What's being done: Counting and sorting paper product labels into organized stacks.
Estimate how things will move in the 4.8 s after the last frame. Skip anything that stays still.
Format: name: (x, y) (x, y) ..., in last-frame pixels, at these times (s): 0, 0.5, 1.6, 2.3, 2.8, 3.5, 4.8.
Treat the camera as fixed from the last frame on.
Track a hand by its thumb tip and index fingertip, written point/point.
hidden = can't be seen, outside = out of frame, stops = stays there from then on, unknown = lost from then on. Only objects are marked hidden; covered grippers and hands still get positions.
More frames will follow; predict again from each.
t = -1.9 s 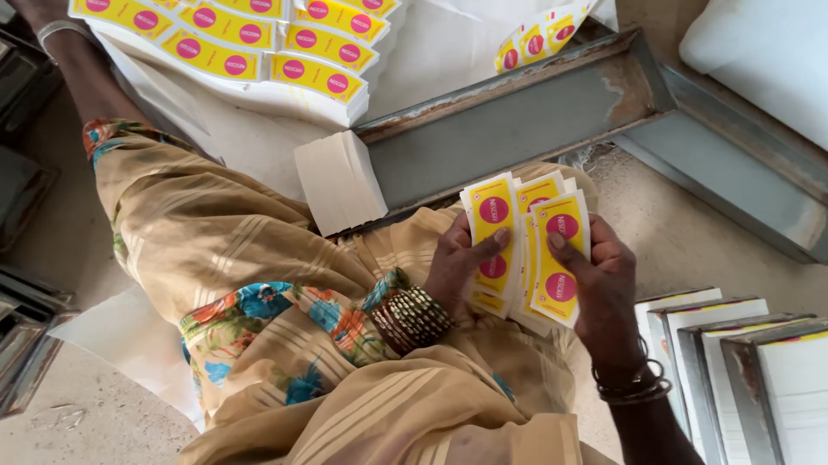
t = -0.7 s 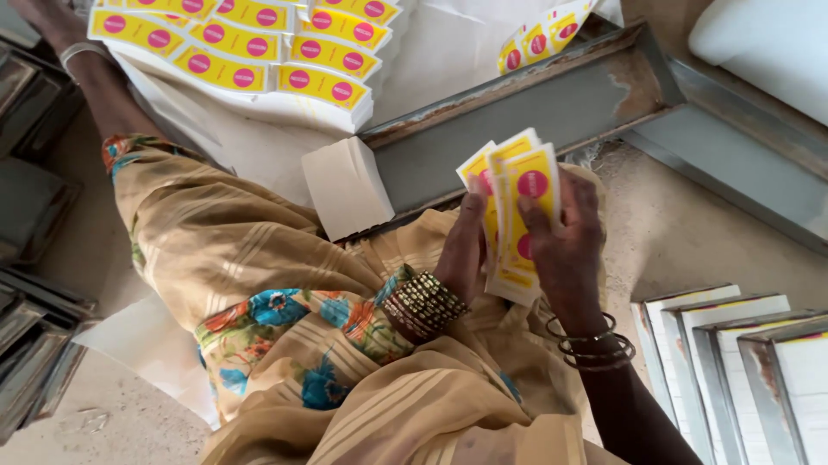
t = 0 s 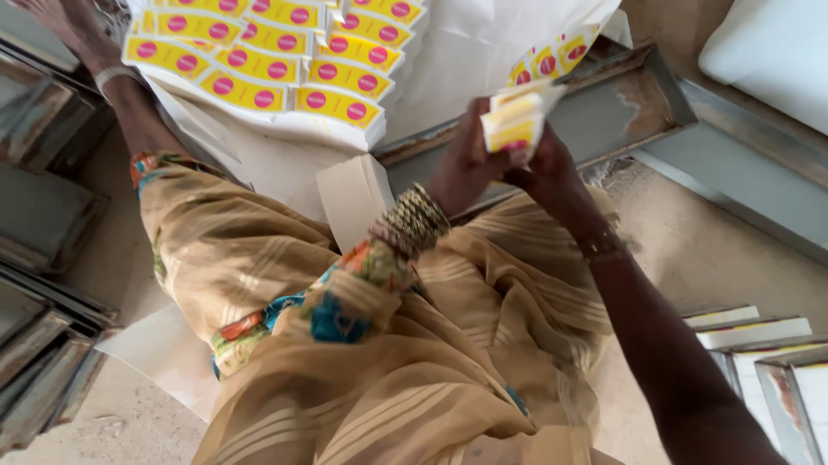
thick bundle of yellow and pink labels: (517, 123) (489, 152) (487, 154) (488, 166) (487, 160) (571, 230) (570, 245)
left hand: (520, 150)/(508, 105) (496, 173)/(489, 114) (487, 183)/(472, 145) (479, 200)/(479, 130) (468, 183)/(460, 144) (537, 252)/(525, 208) (542, 261)/(562, 207)
right hand: (501, 165)/(511, 120) (489, 182)/(496, 146) (488, 170)/(486, 112) (502, 194)/(497, 132) (503, 180)/(508, 129) (595, 255)/(617, 205) (569, 275)/(605, 211)

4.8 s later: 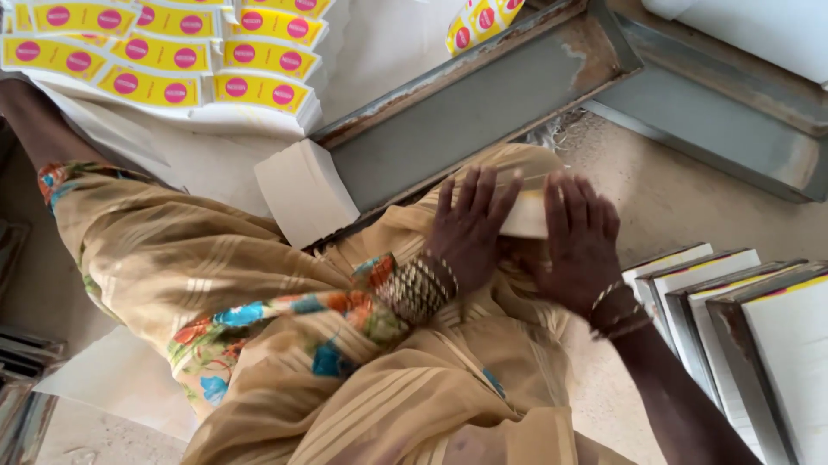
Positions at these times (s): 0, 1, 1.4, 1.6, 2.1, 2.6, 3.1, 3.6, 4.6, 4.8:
thick bundle of yellow and pink labels: (524, 214) (529, 215) (525, 218) (530, 218) (526, 219) (533, 226) (532, 223) (541, 219) (524, 227) (545, 217)
left hand: (498, 233)/(511, 176) (508, 243)/(478, 170) (489, 228)/(456, 159) (498, 234)/(451, 154) (501, 250)/(444, 148) (502, 241)/(494, 185) (498, 240)/(490, 187) (502, 242)/(495, 189) (496, 243)/(507, 203) (499, 235)/(498, 194)
right hand: (526, 244)/(555, 175) (563, 246)/(599, 186) (546, 248)/(567, 207) (542, 249)/(566, 207) (542, 249)/(565, 205) (654, 244)/(606, 201) (660, 236)/(640, 181) (690, 239)/(651, 187) (532, 255)/(554, 177) (564, 248)/(595, 167)

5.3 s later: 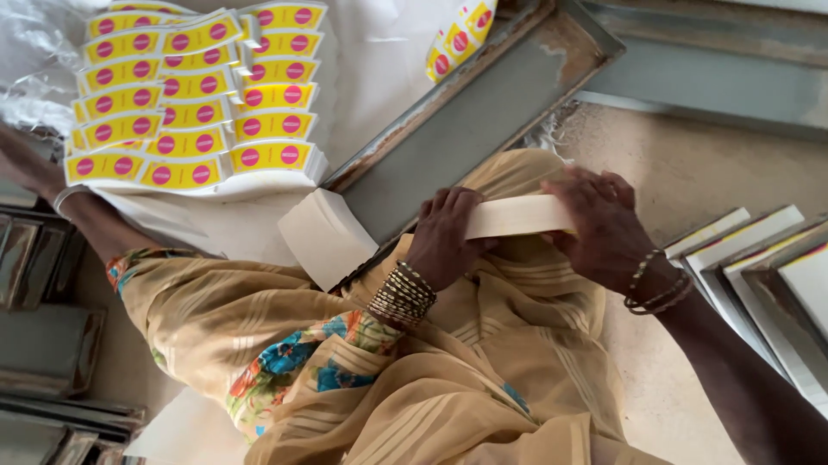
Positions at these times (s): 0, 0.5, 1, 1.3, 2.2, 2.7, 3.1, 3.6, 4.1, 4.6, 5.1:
thick bundle of yellow and pink labels: (517, 216) (519, 213) (372, 156) (380, 188) hidden hidden hidden hidden hidden hidden hidden
left hand: (491, 239)/(481, 197) (519, 243)/(511, 185) (226, 211)/(208, 195) outside outside outside outside (13, 88)/outside (67, 141)/(41, 126) (81, 161)/(110, 149) (125, 121)/(139, 111)
right hand: (551, 238)/(552, 178) (537, 246)/(544, 198) (378, 179)/(397, 146) (367, 203)/(393, 169) (332, 220)/(323, 169) (346, 217)/(331, 168) (330, 217)/(318, 172) (277, 150)/(256, 101) (214, 172)/(191, 124) (203, 191)/(188, 159) (194, 178)/(183, 168)

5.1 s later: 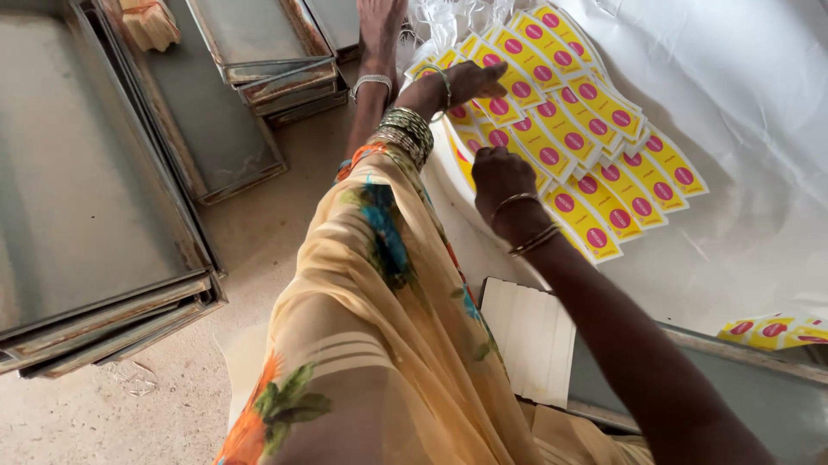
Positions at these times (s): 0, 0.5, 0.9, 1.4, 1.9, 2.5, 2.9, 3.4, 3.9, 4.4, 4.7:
thin bundle of yellow and pink labels: (484, 158) (500, 150) (517, 166) (608, 334) (582, 340) (559, 326) (643, 375) (616, 305) (599, 299) hidden hidden
left hand: (499, 84)/(503, 80) (496, 62)/(496, 87) (483, 91)/(482, 96) (586, 340)/(633, 277) (527, 325)/(537, 305) (535, 330)/(540, 308) (632, 410)/(672, 409) (598, 395)/(606, 371) (526, 351)/(529, 336) (512, 126)/(512, 116) (528, 98)/(535, 71)
right hand: (493, 170)/(496, 157) (505, 159)/(515, 152) (530, 173)/(527, 185) (609, 350)/(614, 330) (600, 362)/(618, 337) (576, 344)/(586, 324) (668, 379)/(637, 366) (620, 329)/(630, 331) (595, 302)/(596, 304) (594, 211)/(622, 178) (520, 180)/(553, 118)

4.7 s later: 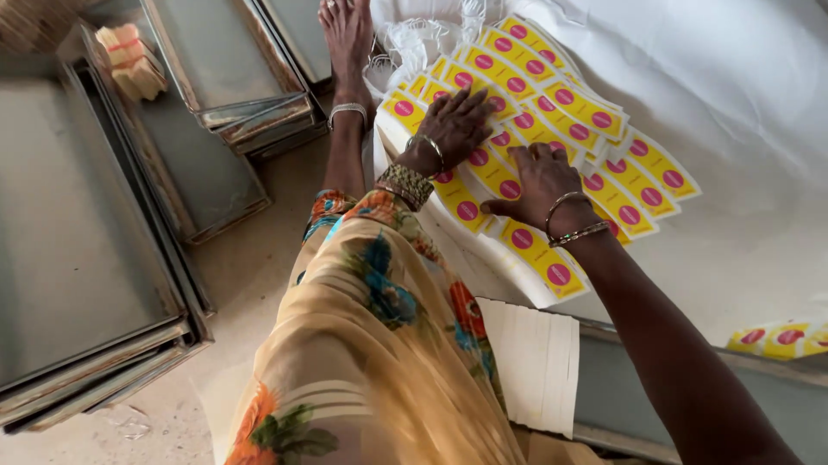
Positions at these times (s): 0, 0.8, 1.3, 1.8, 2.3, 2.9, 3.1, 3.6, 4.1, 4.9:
bundle of yellow and pink labels: hidden hidden (504, 159) (575, 69) (516, 169) (519, 153) (512, 170) (499, 172) (616, 278) outside
left hand: (488, 130)/(492, 103) (486, 126)/(488, 110) (479, 129)/(492, 113) (476, 131)/(489, 111) (491, 131)/(497, 102) (491, 119)/(501, 98) (492, 124)/(506, 100) (491, 118)/(503, 93) (488, 176)/(494, 170) outside/(607, 448)
right hand: (486, 215)/(513, 149) (477, 226)/(487, 152) (493, 188)/(493, 173) (489, 137)/(494, 137) (495, 199)/(500, 197) (510, 185)/(509, 183) (519, 194)/(513, 174) (526, 200)/(515, 181) (637, 299)/(624, 277) outside

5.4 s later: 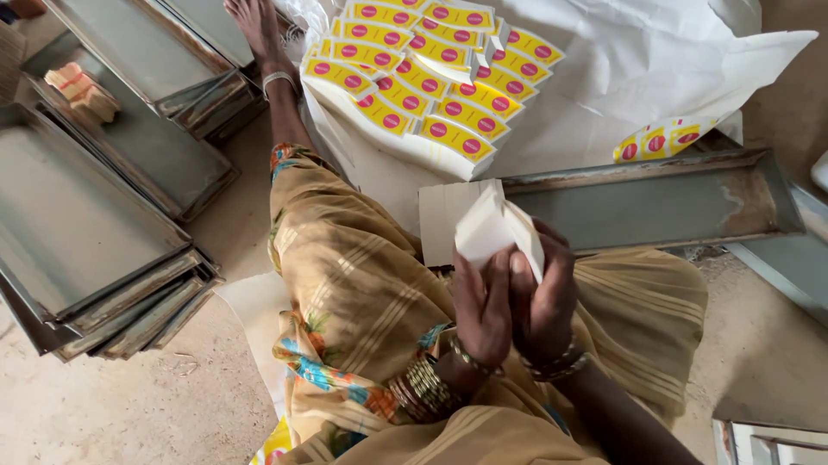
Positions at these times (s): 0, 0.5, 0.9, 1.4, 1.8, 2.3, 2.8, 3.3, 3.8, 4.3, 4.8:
bundle of yellow and pink labels: (499, 235) (546, 243) (524, 233) (527, 264) (646, 292) (650, 303) (651, 303) (645, 302) (643, 300) (636, 307) (635, 305)
left hand: (504, 254)/(491, 224) (442, 221)/(453, 215) (472, 227)/(480, 228) (534, 233)/(544, 242) (628, 288)/(630, 262) (608, 312)/(627, 270) (605, 303)/(618, 273) (603, 306)/(617, 276) (587, 305)/(611, 278) (595, 308)/(623, 271) (590, 302)/(615, 264)
right hand: (514, 255)/(531, 231) (619, 230)/(604, 220) (569, 242)/(552, 221) (580, 269)/(596, 200) (669, 323)/(680, 294) (655, 332)/(693, 291) (668, 339)/(720, 297) (655, 335)/(722, 284) (631, 318)/(698, 274) (639, 329)/(678, 287) (639, 328)/(695, 281)

